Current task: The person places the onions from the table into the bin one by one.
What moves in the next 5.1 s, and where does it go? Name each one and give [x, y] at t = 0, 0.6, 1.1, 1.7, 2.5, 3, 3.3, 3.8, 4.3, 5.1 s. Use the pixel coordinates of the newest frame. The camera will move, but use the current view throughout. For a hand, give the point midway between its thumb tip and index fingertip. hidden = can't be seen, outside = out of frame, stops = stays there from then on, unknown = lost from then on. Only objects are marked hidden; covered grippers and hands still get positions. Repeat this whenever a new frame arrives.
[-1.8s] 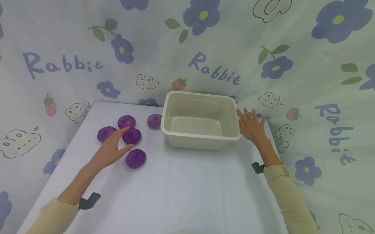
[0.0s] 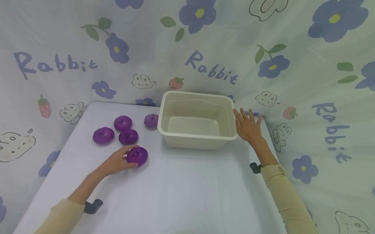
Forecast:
purple onion: [137, 157] [137, 126] [153, 105] [175, 98] [201, 101] [210, 107] [211, 111] [213, 116] [214, 120] [214, 122]
left hand: [130, 156] [129, 126] [145, 104] [168, 95] [194, 98] [204, 105] [205, 108] [207, 114] stops

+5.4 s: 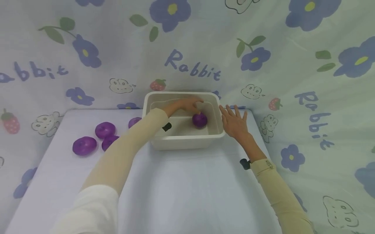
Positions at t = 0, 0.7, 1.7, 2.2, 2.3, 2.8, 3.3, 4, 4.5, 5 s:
purple onion: [84, 146] [84, 146] [84, 146] [84, 146] [84, 146] [84, 147] [84, 147] [80, 131] [103, 106] [141, 91]
left hand: [195, 107] [170, 95] [94, 139] [71, 146] [69, 146] [73, 143] [74, 144] [68, 129] [94, 103] [132, 89]

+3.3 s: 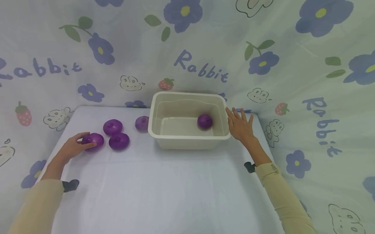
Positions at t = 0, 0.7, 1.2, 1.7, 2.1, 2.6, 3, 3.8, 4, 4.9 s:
purple onion: [93, 142] [90, 126] [114, 102] [150, 90] [174, 93] [193, 102] [200, 114] [206, 129] [206, 130] [208, 133]
left hand: [83, 138] [79, 122] [105, 99] [142, 87] [168, 89] [188, 100] [196, 112] [202, 128] [203, 130] [204, 134]

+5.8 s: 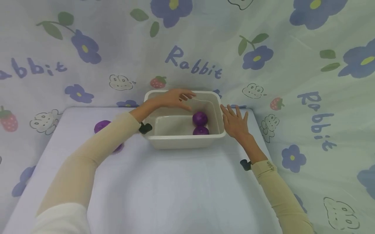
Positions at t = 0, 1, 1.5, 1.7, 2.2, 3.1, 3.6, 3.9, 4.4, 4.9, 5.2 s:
purple onion: [118, 148] [118, 148] [118, 148] [107, 145] [115, 147] [113, 125] [125, 98] [144, 89] [175, 95] [185, 110] [186, 114]
left hand: [186, 102] [101, 122] [95, 142] [97, 143] [106, 143] [105, 121] [119, 94] [138, 85] [169, 90] [181, 107] [181, 112]

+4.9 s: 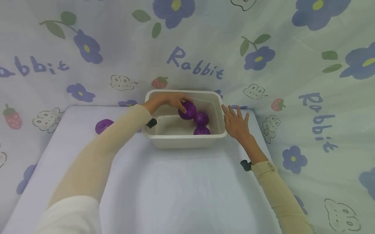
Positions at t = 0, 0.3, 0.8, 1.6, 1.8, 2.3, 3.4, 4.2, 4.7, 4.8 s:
purple onion: [187, 110] [187, 115] [185, 118] stops
left hand: [182, 107] [182, 112] [180, 116] [181, 114] [180, 111] [179, 97] [96, 107] [94, 123] stops

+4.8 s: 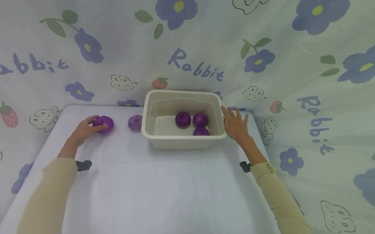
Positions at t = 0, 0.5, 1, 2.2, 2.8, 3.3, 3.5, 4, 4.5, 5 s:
purple onion: [103, 125] [98, 111] [110, 98] [171, 94] [185, 109] [185, 121] [185, 124] [185, 130] [186, 131] [182, 132]
left hand: [93, 120] [88, 106] [101, 94] [166, 91] [180, 107] [181, 119] [181, 122] [180, 129] [180, 130] [181, 122]

